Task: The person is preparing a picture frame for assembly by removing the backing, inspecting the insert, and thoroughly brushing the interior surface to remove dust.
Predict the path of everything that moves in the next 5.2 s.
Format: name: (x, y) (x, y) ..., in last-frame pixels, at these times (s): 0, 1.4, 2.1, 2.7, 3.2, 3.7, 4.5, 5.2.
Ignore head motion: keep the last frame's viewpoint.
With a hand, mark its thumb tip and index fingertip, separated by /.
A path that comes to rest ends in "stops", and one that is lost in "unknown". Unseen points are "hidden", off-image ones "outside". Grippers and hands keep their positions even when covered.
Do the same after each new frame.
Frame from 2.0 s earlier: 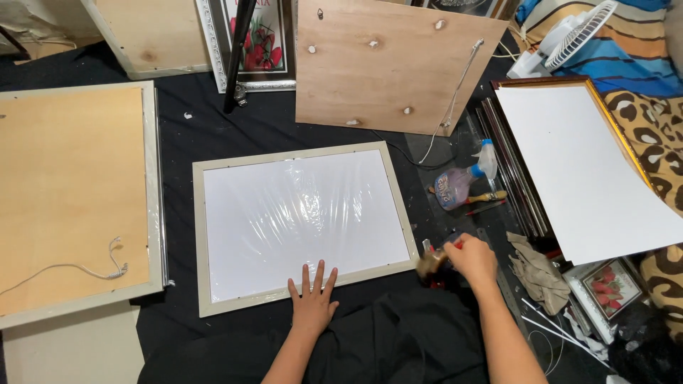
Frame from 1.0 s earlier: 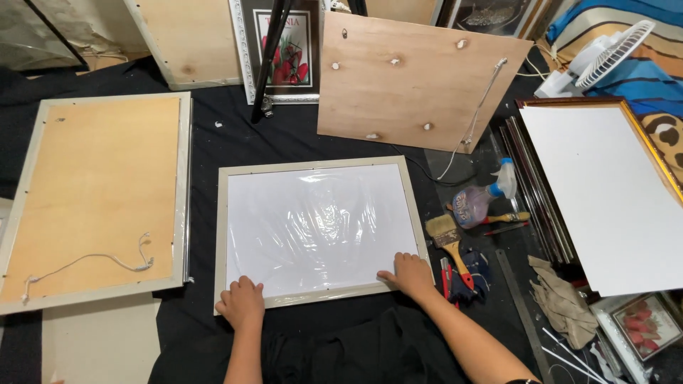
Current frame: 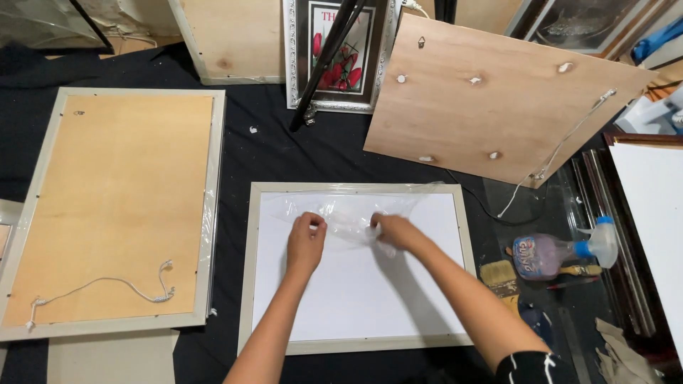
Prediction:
wide paintbrush with red-tipped wooden handle: (508, 295) (508, 295) (508, 295) (508, 295) (511, 301) (463, 320) (303, 314) (448, 321)
clear plastic film: (354, 215) (336, 152) (330, 153) stops
navy cloth with white markings: (534, 323) (534, 323) (536, 317) (542, 315) (515, 312) stops
left hand: (323, 225)/(321, 223) (354, 183)/(371, 166) (339, 218)/(340, 201) (261, 324)/(247, 312) (254, 319)/(233, 314) (220, 325)/(229, 321) (225, 319)/(233, 316) (243, 310)/(237, 309)
right hand: (379, 238)/(375, 226) (451, 298)/(452, 281) (526, 310)/(530, 304) (525, 316)/(539, 310) (515, 320)/(531, 316) (467, 294)/(475, 298) (298, 300)/(304, 292) (465, 304)/(466, 298)

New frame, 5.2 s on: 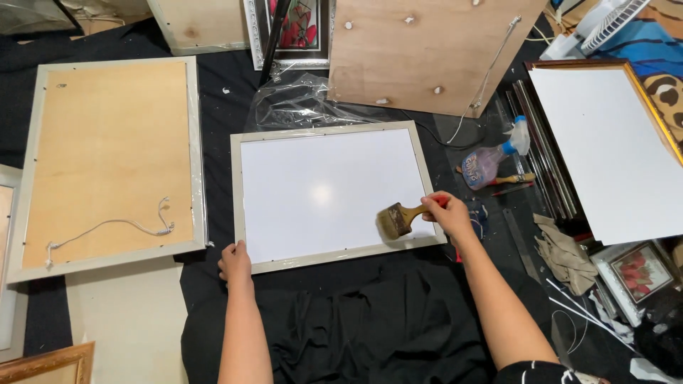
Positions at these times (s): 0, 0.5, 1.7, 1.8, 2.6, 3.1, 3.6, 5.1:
wide paintbrush with red-tipped wooden handle: (410, 213) (422, 186) (260, 147) (268, 142) (390, 140) (415, 134) (434, 200) (422, 172)
left hand: (239, 241)/(233, 246) (237, 238)/(234, 245) (223, 232)/(230, 238) (223, 233)/(230, 237) (223, 232)/(231, 237) (223, 232)/(227, 240) (224, 233)/(228, 238) (243, 222)/(231, 227)
right hand: (423, 200)/(424, 198) (421, 185)/(422, 182) (274, 147)/(282, 149) (281, 145)/(288, 146) (404, 140)/(410, 141) (420, 134)/(423, 136) (438, 203)/(446, 208) (429, 168)/(432, 164)

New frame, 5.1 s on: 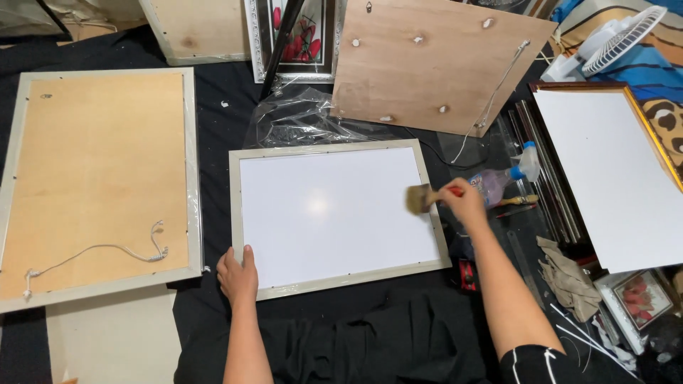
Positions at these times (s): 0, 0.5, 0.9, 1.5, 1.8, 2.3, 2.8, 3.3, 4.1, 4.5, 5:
wide paintbrush with red-tipped wooden handle: (432, 196) (429, 159) (372, 157) (254, 178) (273, 275) (463, 210) (459, 219) stops
left hand: (246, 247)/(232, 250) (239, 246)/(231, 249) (226, 245)/(232, 247) (209, 251)/(222, 247) (208, 253)/(221, 247) (247, 258)/(243, 253) (253, 283)/(235, 262) (259, 283)/(242, 259) (261, 282)/(242, 260) (259, 281)/(240, 262) (251, 286)/(250, 288)
right hand: (439, 192)/(443, 188) (433, 154)/(436, 158) (373, 156)/(374, 153) (254, 188)/(253, 181) (281, 284)/(276, 277) (464, 227)/(463, 222) (436, 244)/(438, 226) (431, 253)/(429, 226) (430, 248)/(440, 222) (429, 232)/(436, 229) (430, 231)/(436, 224)

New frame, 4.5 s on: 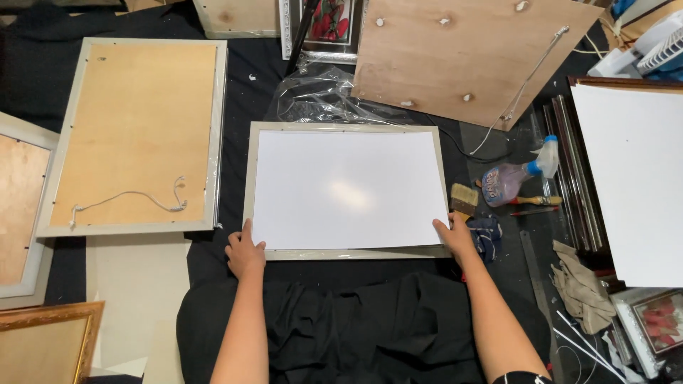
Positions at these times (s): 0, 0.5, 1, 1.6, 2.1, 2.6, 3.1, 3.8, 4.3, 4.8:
glossy white insert sheet: (349, 188) (349, 188) (349, 186) (350, 188) (354, 187) (374, 190) (362, 196) (530, 155) outside (670, 178)
left hand: (261, 242)/(247, 223) (256, 248)/(255, 250) (276, 249)/(277, 247) (314, 255)/(310, 255) (319, 253)/(316, 256) (305, 234)/(305, 246) (276, 231)/(270, 227) (392, 167)/(380, 149) (426, 226)/(419, 210) (336, 226)/(327, 213)
right hand: (433, 219)/(442, 217) (435, 219)/(443, 213) (434, 220)/(440, 217) (437, 219)/(442, 217) (442, 218)/(446, 212) (466, 218)/(470, 211) (449, 219)/(457, 208) (608, 278)/(617, 270) (667, 284)/outside outside

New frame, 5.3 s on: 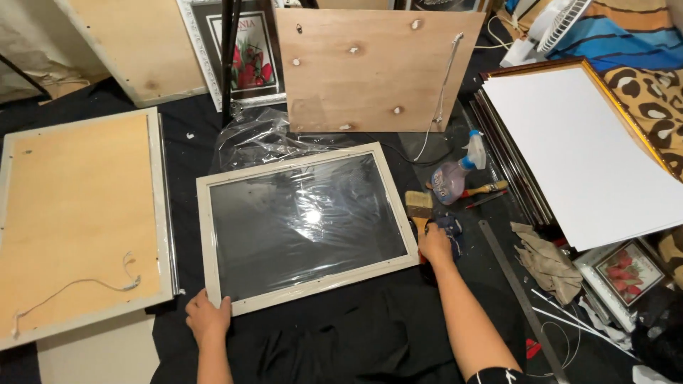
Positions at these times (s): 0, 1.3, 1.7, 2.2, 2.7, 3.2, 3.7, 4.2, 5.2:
wide paintbrush with red-tipped wooden handle: (420, 219) (390, 225) (368, 250) (243, 281) (242, 276) (346, 250) (403, 236) (383, 214) (359, 205)
left hand: (226, 295)/(202, 292) (228, 291)/(209, 292) (228, 290)/(211, 292) (179, 292)/(203, 293) (177, 294)/(201, 291) (180, 293)/(203, 292) (182, 292)/(204, 291) (182, 288)/(204, 287) (183, 283)/(207, 281)
right hand: (419, 228)/(429, 228) (386, 239)/(384, 232) (342, 254)/(345, 251) (245, 273)/(246, 269) (247, 270)/(250, 262) (347, 244)/(349, 235) (408, 224)/(410, 218) (389, 208)/(392, 205) (370, 192)/(372, 189)

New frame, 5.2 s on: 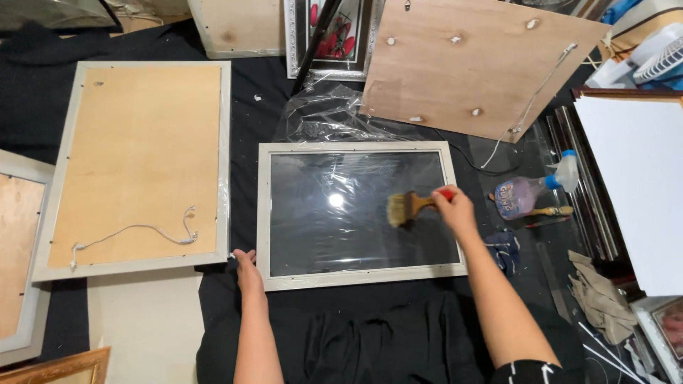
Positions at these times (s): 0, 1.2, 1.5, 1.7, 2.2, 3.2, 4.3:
wide paintbrush with red-tipped wooden handle: (418, 203) (359, 172) (456, 164) (454, 168) (340, 172) (408, 163) (456, 208)
right hand: (434, 192)/(435, 190) (372, 160)/(373, 161) (460, 153)/(463, 156) (457, 159)/(460, 159) (357, 158)/(356, 158) (433, 165)/(436, 170) (458, 206)/(463, 210)

